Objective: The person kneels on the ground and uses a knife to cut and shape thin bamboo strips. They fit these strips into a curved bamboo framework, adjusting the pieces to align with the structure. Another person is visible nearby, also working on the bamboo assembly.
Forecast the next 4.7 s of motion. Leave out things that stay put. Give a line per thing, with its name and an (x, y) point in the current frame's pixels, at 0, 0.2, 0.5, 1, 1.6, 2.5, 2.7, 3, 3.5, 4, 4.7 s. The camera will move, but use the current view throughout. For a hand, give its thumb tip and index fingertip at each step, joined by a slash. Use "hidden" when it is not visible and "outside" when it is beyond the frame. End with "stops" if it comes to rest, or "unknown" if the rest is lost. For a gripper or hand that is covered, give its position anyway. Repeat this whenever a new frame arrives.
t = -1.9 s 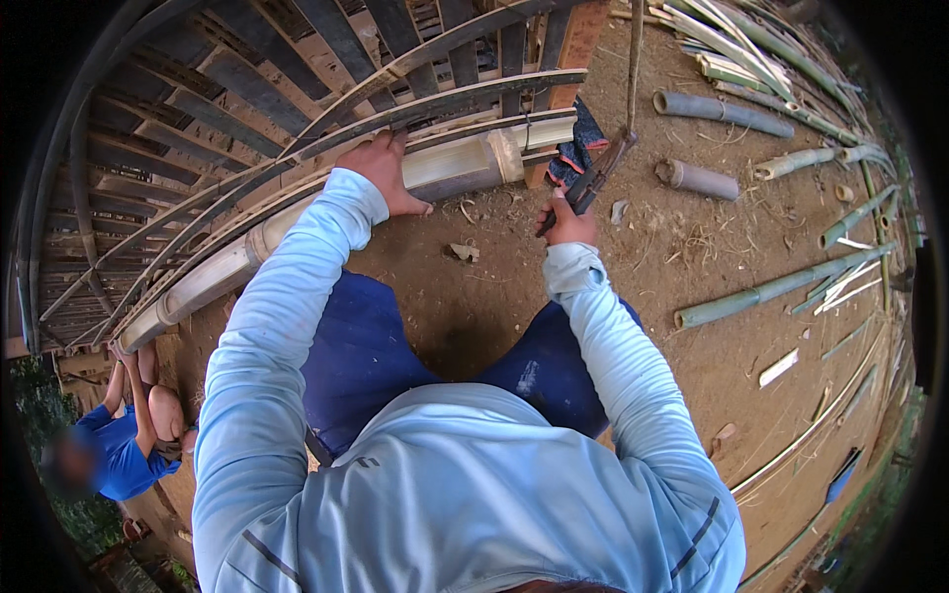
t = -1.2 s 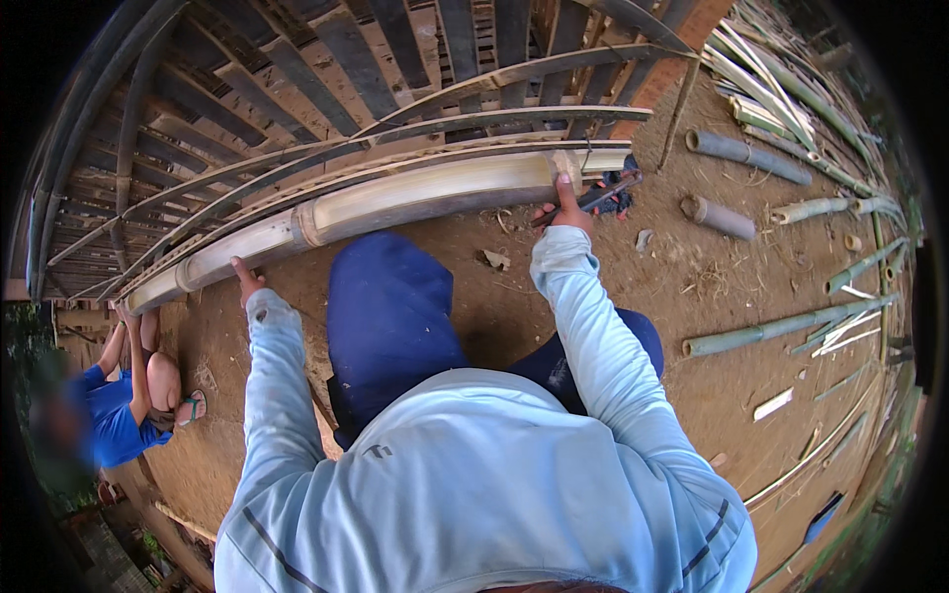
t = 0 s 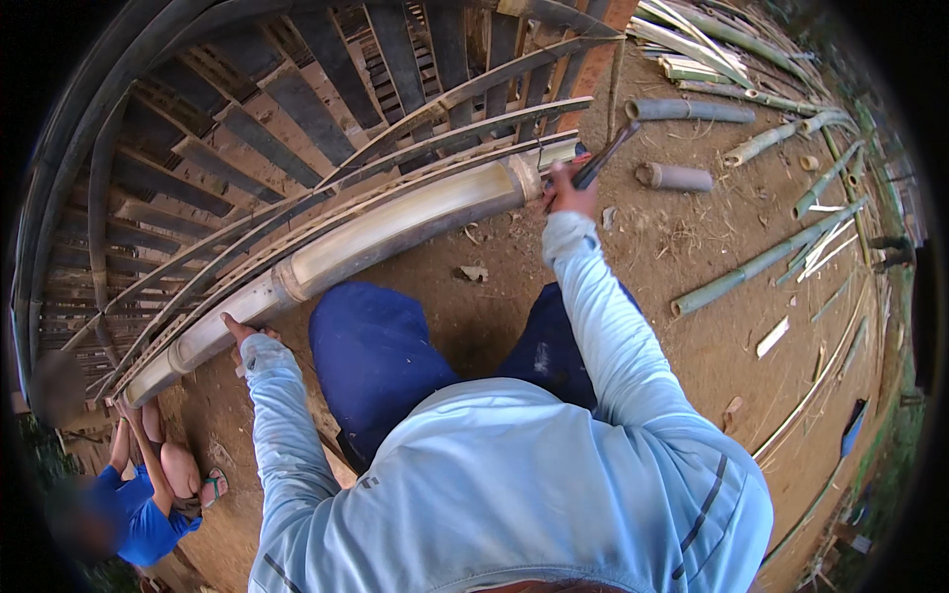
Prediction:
metal pincers with dark handles: (602, 157) (618, 129) (607, 122) (602, 115) (622, 137) (559, 262) (517, 298) (446, 431) outside hidden hidden
long pale split bamboo pole: (304, 273) (301, 275) (301, 276) (306, 270) (305, 270) (155, 377) stops
left hand: (221, 312)/(252, 321) (211, 324)/(243, 325) (214, 322)/(238, 323) (213, 325)/(235, 330) (213, 326)/(233, 328) (373, 448)/(379, 450) (428, 493)/(434, 495) (400, 556)/(398, 553) outside unknown
right hand: (555, 161)/(571, 167) (576, 138)/(589, 141) (570, 137)/(583, 135) (569, 137)/(582, 132) (591, 145)/(597, 146) (593, 271)/(594, 260) (550, 310)/(552, 288) (483, 451)/(468, 420) outside unknown

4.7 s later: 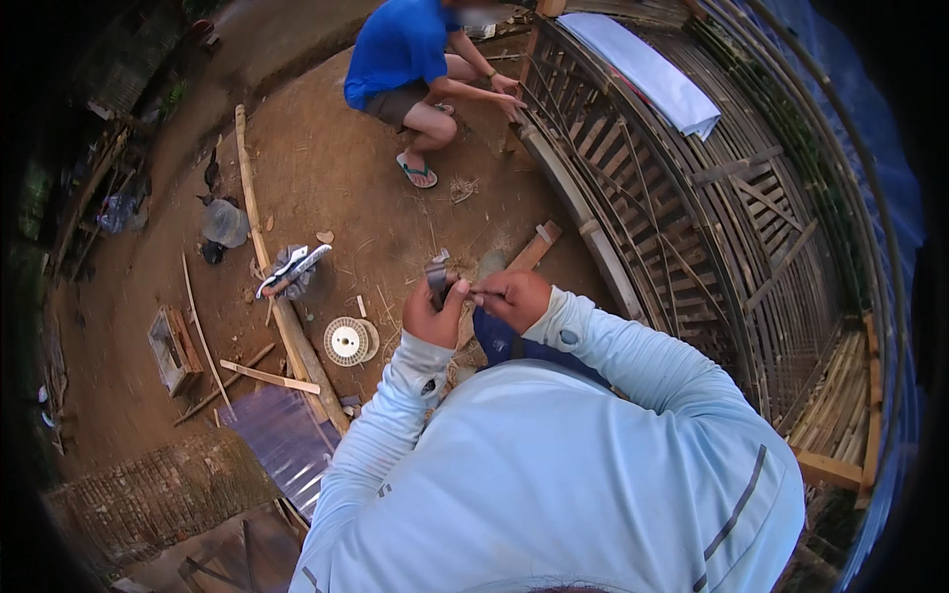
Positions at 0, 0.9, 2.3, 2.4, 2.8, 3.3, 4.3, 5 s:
metal pincers with dark handles: (437, 286) (447, 141) (447, 79) (448, 81) (450, 104) (476, 105) (510, 106) (510, 102)
long pale split bamboo pole: (583, 215) (583, 215) (583, 215) (583, 215) (578, 252) (578, 224) (573, 190) (567, 187)
left hand: (464, 285)/(460, 282) (448, 150)/(448, 154) (447, 81)/(450, 80) (451, 84)/(452, 86) (456, 110)/(454, 113) (492, 100)/(490, 106) (516, 115)/(515, 109) (516, 112)/(516, 106)
right hand: (480, 300)/(476, 296) (507, 141)/(501, 135) (501, 169)/(496, 182) (521, 177)/(507, 193) (528, 191)/(520, 197) (533, 175)/(525, 183) (545, 165)/(532, 172) (545, 160)/(535, 176)

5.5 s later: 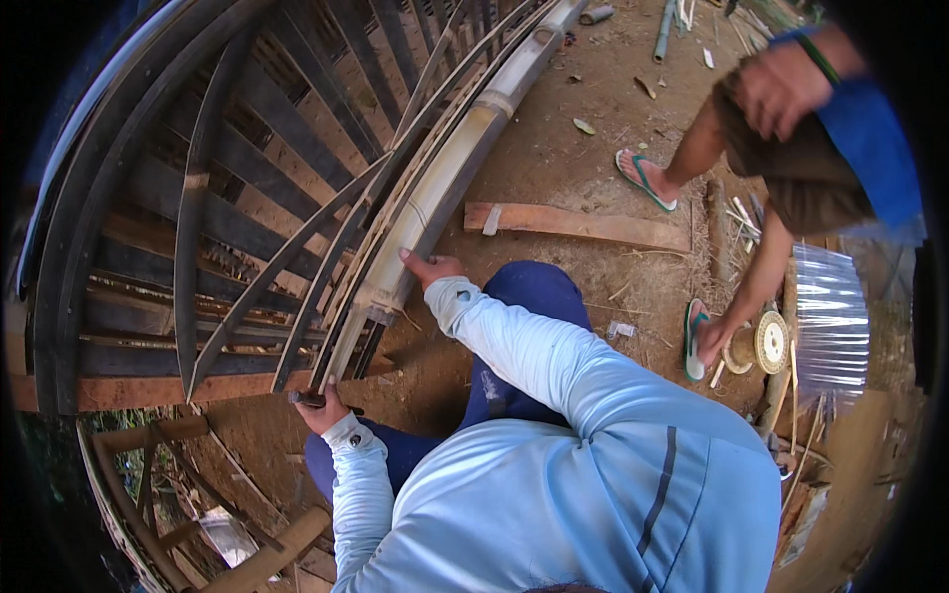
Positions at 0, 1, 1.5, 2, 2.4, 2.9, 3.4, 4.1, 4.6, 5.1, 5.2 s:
long pale split bamboo pole: (463, 151) (453, 166) (454, 166) (452, 169) (447, 172) (443, 174) (444, 173) (446, 179) stops
right hand: (402, 254)/(425, 270) (420, 243)/(428, 261) (399, 265)/(421, 270) (399, 263)/(416, 276) (399, 263)/(419, 277) (394, 290)/(410, 278) stops

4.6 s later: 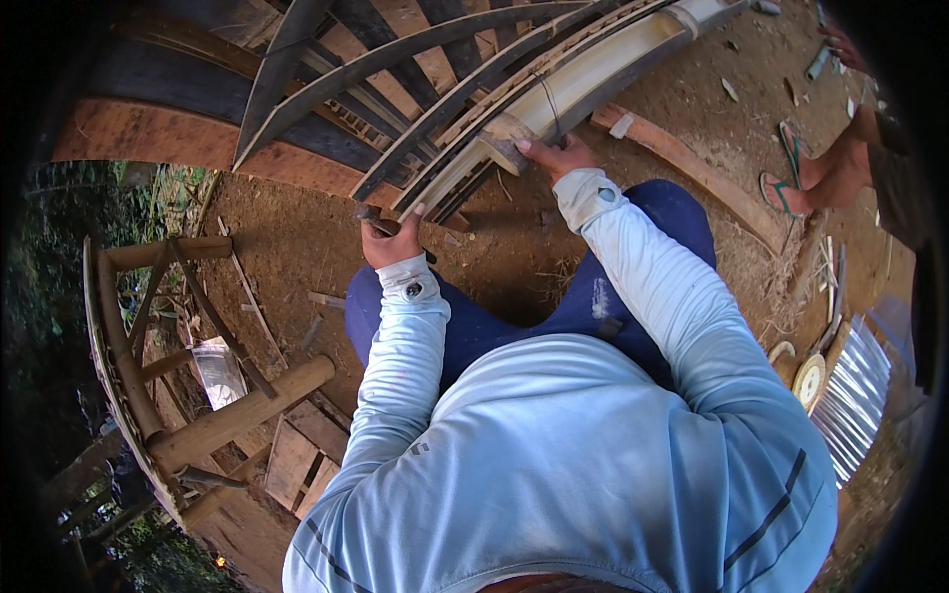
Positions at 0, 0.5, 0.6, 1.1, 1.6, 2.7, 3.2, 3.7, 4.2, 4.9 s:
metal pincers with dark handles: (383, 224) (382, 224) (382, 224) (382, 222) (425, 260) (555, 272) (569, 277) (447, 266) (416, 258) (414, 257)
long pale split bamboo pole: (611, 62) (613, 62) (612, 62) (617, 55) (618, 60) (641, 38) (641, 37) (636, 52) stops
left hand: (418, 206)/(389, 197) (419, 205)/(389, 196) (419, 205)/(389, 196) (422, 204)/(387, 194) (435, 227)/(419, 238) (583, 281)/(568, 278) (590, 297)/(575, 293) (430, 234)/(419, 232) (396, 222)/(390, 225) (390, 222)/(389, 225)
right hand: (521, 144)/(539, 129) (523, 141)/(537, 129) (523, 141)/(536, 129) (522, 141)/(541, 128) (535, 149)/(553, 138) (489, 156)/(516, 139) (492, 152)/(515, 138) (508, 148)/(528, 124) stops

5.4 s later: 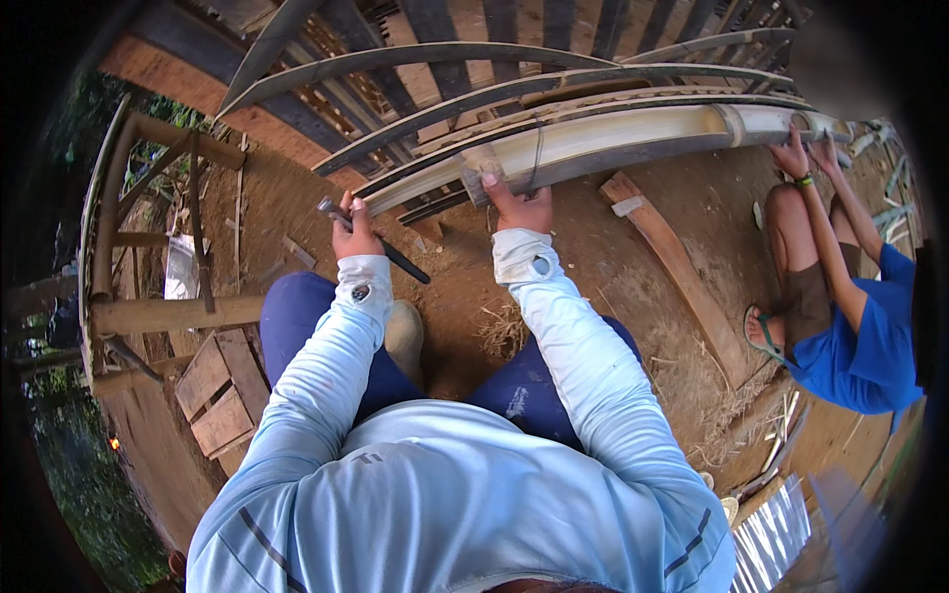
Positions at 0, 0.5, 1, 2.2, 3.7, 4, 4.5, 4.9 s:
metal pincers with dark handles: (369, 239) (363, 237) (355, 239) (358, 240) (350, 242) (455, 287) (527, 290) (529, 276)
long pale split bamboo pole: (652, 133) (664, 133) (675, 127) (667, 128) (653, 129) (650, 129) (657, 127) (659, 126)
left hand: (355, 201)/(348, 195) (345, 204)/(335, 195) (341, 203)/(335, 197) (348, 206)/(342, 196) (350, 212)/(338, 207) (482, 295)/(489, 283) (540, 303)/(546, 288) (542, 290)/(545, 276)

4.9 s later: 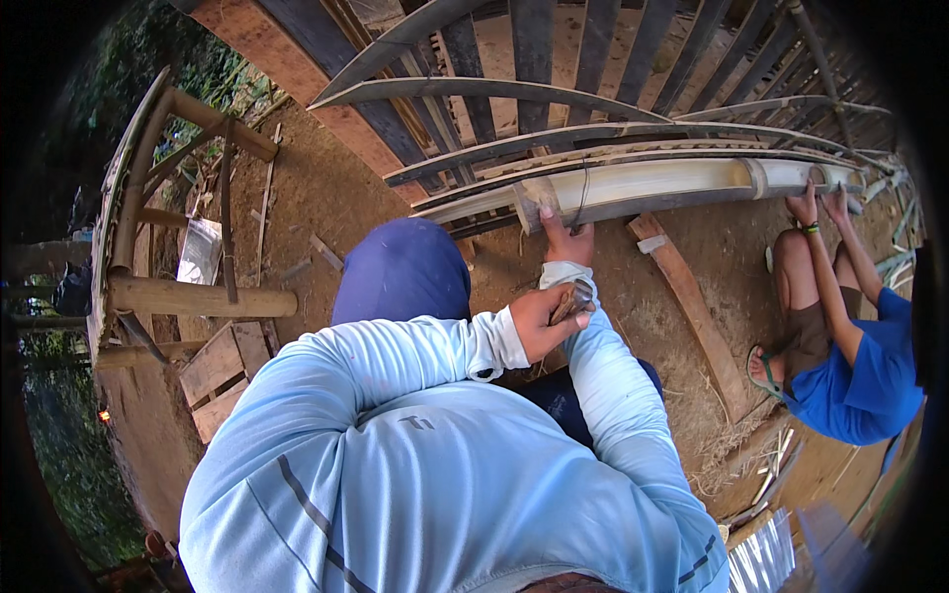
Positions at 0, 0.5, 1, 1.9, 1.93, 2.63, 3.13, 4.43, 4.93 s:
metal pincers with dark handles: (572, 304) (530, 278) (528, 247) (533, 247) (536, 249) (532, 245) (494, 283) (487, 223) (484, 222)
thin tie wire: (583, 190) (587, 190) (577, 245) (589, 255) (590, 257) (583, 276) (522, 287) hidden hidden
left hand: (584, 319)/(586, 306) (554, 268)/(553, 268) (550, 228)/(551, 216) (563, 237)/(562, 239) (569, 244)/(566, 245) (572, 252)/(567, 255) (499, 262)/(501, 262) (491, 230)/(472, 225) (496, 231)/(475, 222)
right hand: (545, 207)/(570, 196) (580, 211)/(573, 214) (591, 263)/(589, 262) (613, 284)/(604, 283) (612, 282)/(603, 282) (613, 313)/(597, 311) (538, 295)/(532, 301) (501, 256)/(502, 247) (519, 171)/(522, 165)

